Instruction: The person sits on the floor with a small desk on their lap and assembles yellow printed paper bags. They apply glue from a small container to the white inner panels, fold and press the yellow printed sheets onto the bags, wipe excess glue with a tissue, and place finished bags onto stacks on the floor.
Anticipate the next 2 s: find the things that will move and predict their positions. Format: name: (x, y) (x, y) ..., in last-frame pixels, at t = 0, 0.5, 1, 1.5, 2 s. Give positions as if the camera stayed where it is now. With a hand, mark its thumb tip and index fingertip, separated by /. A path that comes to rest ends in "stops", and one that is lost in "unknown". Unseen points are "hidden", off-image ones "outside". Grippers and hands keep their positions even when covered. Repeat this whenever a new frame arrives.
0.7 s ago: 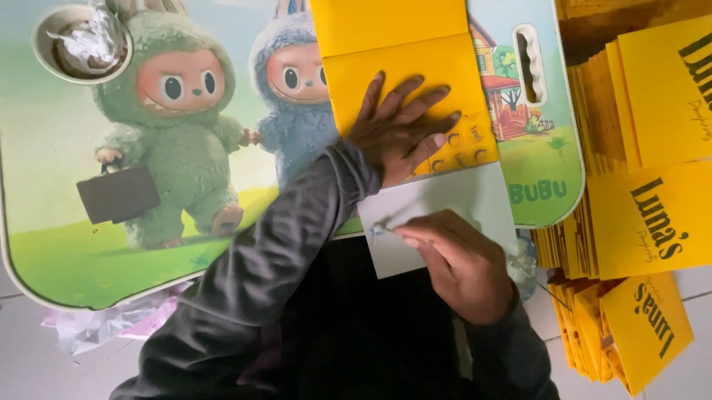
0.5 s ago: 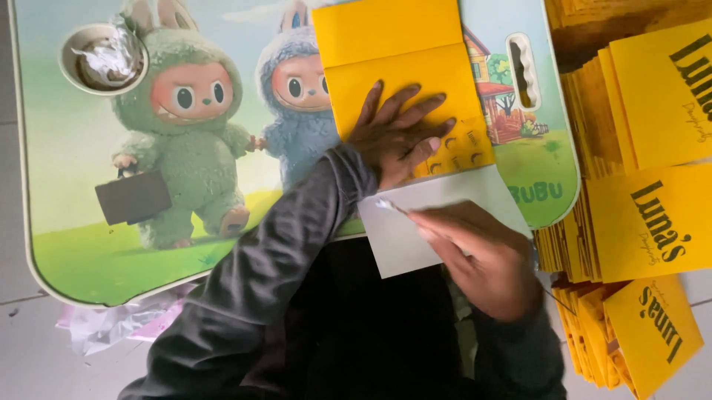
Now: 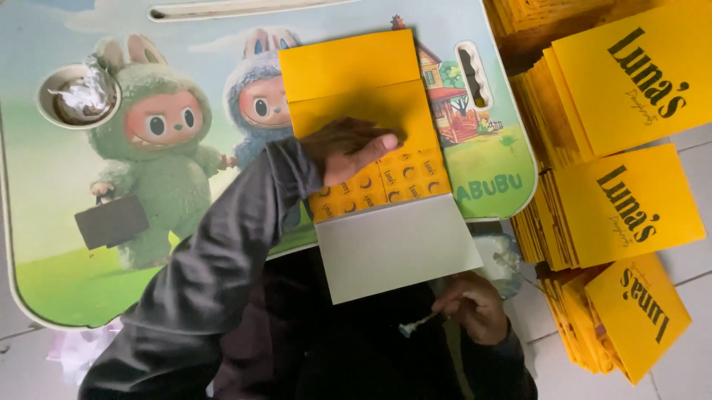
yellow paper bag sheet with white inner flap: (370, 156) (362, 117) (362, 117) (380, 148) (369, 139)
small glue brush: (421, 322) (432, 212) (495, 231) (508, 341) hidden
left hand: (389, 143)/(397, 141) (388, 177)/(412, 124) (393, 183)/(410, 148) (414, 214)/(427, 183) (421, 229)/(438, 195)
right hand: (443, 310)/(440, 310) (470, 161)/(449, 177) (546, 227)/(529, 218) (501, 328)/(505, 320) (437, 287)/(433, 269)

